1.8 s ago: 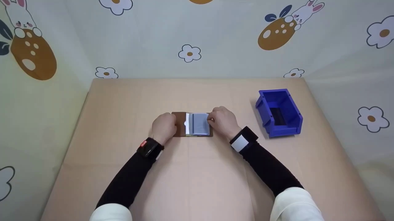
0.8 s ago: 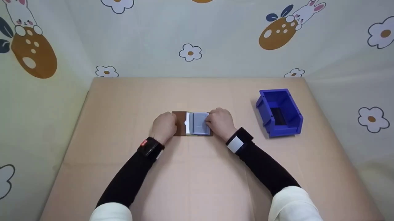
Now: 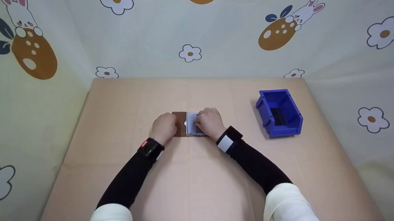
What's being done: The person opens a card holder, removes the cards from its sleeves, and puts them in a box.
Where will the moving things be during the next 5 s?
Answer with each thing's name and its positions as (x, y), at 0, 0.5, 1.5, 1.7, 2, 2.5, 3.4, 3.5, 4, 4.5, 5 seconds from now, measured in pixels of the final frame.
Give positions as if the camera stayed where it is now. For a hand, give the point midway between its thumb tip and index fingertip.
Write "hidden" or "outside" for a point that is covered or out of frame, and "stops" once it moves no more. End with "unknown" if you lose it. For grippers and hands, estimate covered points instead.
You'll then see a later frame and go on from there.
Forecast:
left hand: (169, 128) (170, 128) (185, 132) (186, 133) (187, 131) (187, 131) (184, 128) (184, 128) (176, 128) (170, 130) (171, 130)

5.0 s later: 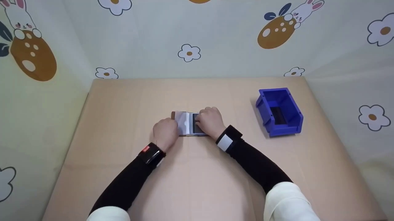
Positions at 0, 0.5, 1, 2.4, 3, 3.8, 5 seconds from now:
left hand: (170, 130) (169, 130) (169, 129) (169, 130) (171, 128) (183, 125) (186, 129)
right hand: (195, 125) (195, 125) (196, 122) (204, 125) stops

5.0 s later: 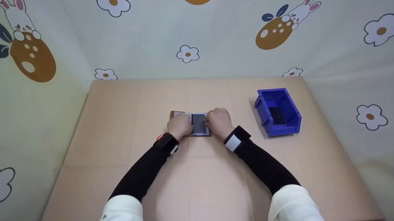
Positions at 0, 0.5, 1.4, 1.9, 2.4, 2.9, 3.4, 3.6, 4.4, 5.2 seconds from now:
black card: (199, 123) (199, 124) (198, 123) (195, 123) (191, 123) (187, 121) (187, 115) (190, 112) (191, 110) (194, 112)
left hand: (185, 129) (187, 129) (186, 129) (183, 129) (178, 128) (174, 127) (173, 120) (176, 118) (177, 117) (180, 119)
right hand: (203, 125) (203, 125) (203, 124) (202, 125) (202, 125) (203, 125) (202, 125) (202, 125) (204, 125) (203, 114)

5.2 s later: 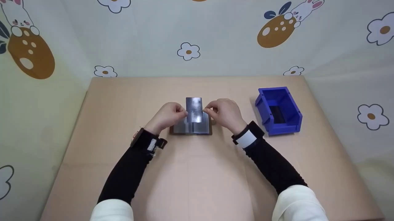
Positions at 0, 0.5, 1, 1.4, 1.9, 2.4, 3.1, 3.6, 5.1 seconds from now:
black card: (195, 110) (197, 111) (198, 111) (202, 110) (226, 104) (259, 95) (280, 111) (277, 115) (277, 115)
left hand: (180, 117) (184, 118) (185, 119) (185, 118) (171, 124) stops
right hand: (203, 112) (202, 116) (205, 116) (208, 114) (230, 108) (265, 99) (288, 104) (283, 102) (209, 116)

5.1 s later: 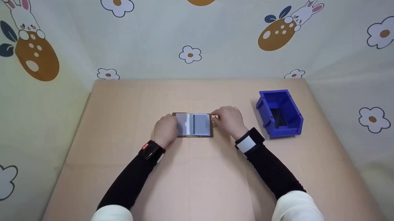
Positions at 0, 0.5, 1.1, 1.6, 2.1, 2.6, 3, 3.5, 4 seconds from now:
left hand: (172, 128) (172, 129) (172, 128) (172, 128) (171, 128) (171, 128) (172, 128) (182, 129) (188, 132)
right hand: (210, 118) (205, 123) (204, 125) (203, 126) (199, 127) stops

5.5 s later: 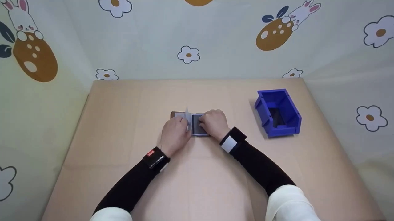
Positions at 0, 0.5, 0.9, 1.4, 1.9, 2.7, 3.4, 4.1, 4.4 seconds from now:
left hand: (185, 130) (179, 128) (173, 128) (169, 129) stops

